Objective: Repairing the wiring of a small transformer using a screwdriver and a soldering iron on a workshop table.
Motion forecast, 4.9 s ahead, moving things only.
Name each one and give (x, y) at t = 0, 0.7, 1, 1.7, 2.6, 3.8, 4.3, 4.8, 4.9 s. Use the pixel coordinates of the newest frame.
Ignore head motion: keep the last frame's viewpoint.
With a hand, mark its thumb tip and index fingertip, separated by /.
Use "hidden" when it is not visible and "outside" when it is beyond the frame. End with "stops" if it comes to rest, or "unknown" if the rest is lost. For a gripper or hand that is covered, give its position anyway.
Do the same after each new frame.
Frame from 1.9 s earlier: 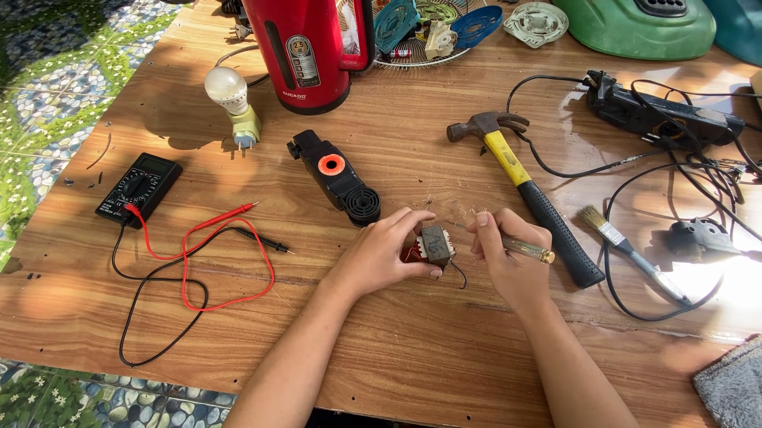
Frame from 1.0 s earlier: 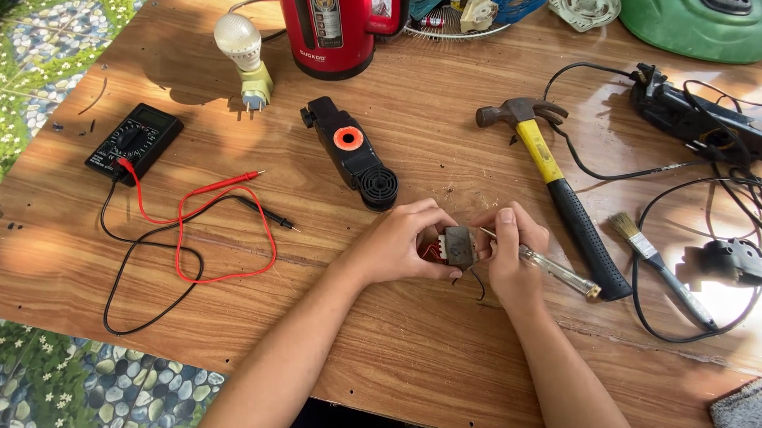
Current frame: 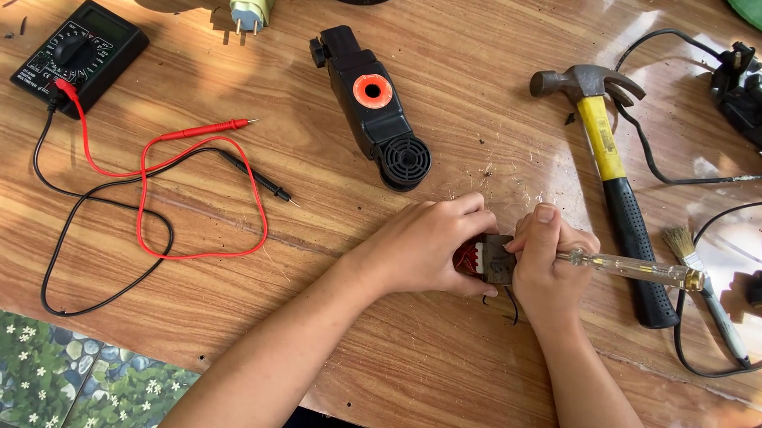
clear-handled tester screwdriver: (613, 264) (616, 274) (618, 276) (607, 280) (640, 306) (613, 275) (612, 289) (621, 282) (609, 279)
right hand: (549, 201)/(513, 252) (545, 209)/(510, 258) (543, 217)/(510, 270) (541, 208)/(511, 246) (624, 230)/(563, 245) (574, 220)/(537, 259) (571, 229)/(534, 261) (589, 220)/(543, 261) (569, 221)/(534, 258)

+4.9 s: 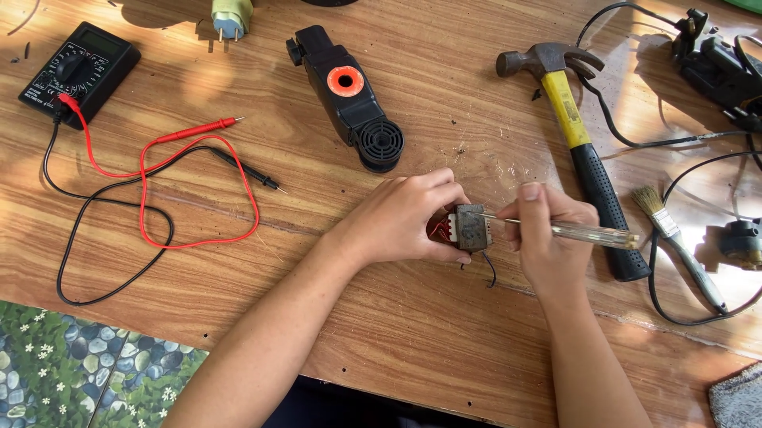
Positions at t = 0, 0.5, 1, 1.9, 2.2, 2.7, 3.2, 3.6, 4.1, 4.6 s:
clear-handled tester screwdriver: (567, 229) (572, 230) (565, 232) (589, 246) (579, 251) (549, 241) (555, 248) (556, 236) (549, 217) (570, 178)
right hand: (527, 181)/(502, 219) (526, 183)/(504, 227) (520, 183)/(500, 219) (548, 185)/(518, 228) (542, 194)/(515, 227) (497, 192)/(502, 229) (502, 191)/(510, 238) (532, 206)/(516, 224) (527, 194)/(503, 208) (547, 169)/(565, 195)

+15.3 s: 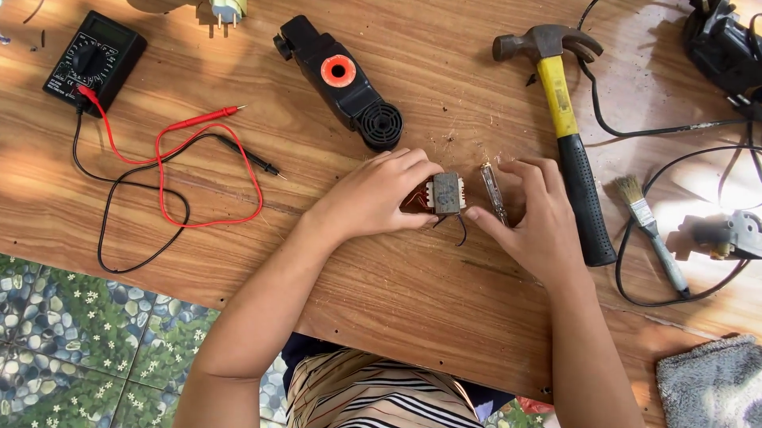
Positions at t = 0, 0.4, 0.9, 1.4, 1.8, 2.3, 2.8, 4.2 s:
small transformer with red windings: (445, 193) (440, 213) (448, 213) (453, 211) (455, 211) stops
clear-handled tester screwdriver: (497, 202) (497, 202) (497, 202) (497, 202) (497, 202) (546, 171) (548, 207) (503, 255)
left hand: (433, 224)/(437, 177) (437, 240)/(458, 161) (451, 236)/(476, 158) (455, 224)/(480, 170) (457, 235)/(469, 147) (443, 240)/(463, 142) (453, 248)/(469, 149) (463, 248)/(483, 165)
right hand: (468, 210)/(502, 169) (446, 240)/(453, 180) (447, 243)/(464, 193) (444, 243)/(463, 194) (474, 234)/(495, 175) (551, 190)/(573, 152) (571, 179)/(551, 167) (554, 271)/(529, 283)

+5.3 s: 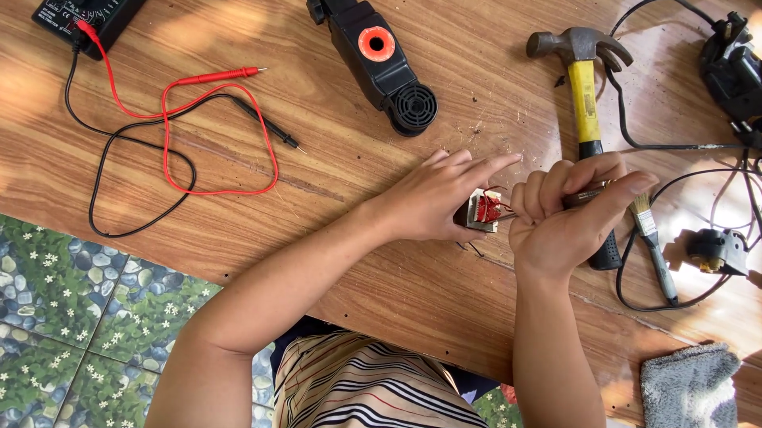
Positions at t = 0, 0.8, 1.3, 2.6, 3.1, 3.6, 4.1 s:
small transformer with red windings: (481, 210) (481, 209) (486, 203) (487, 182) (472, 162) (483, 175) (483, 175)
clear-handled tester screwdriver: (571, 200) (575, 201) (572, 201) (552, 185) (562, 192) (573, 202) (565, 200)
left hand: (480, 243)/(518, 157) (490, 246)/(516, 157) (495, 232)/(513, 144) (497, 210)/(491, 112) (487, 179)/(449, 90) (488, 202)/(470, 98) (486, 202)/(476, 98)
right hand: (647, 183)/(576, 190) (673, 175)/(605, 189) (644, 186)/(598, 184) (571, 140)/(551, 186) (539, 169)/(550, 200) (536, 191)/(561, 210) (530, 186)/(555, 208)

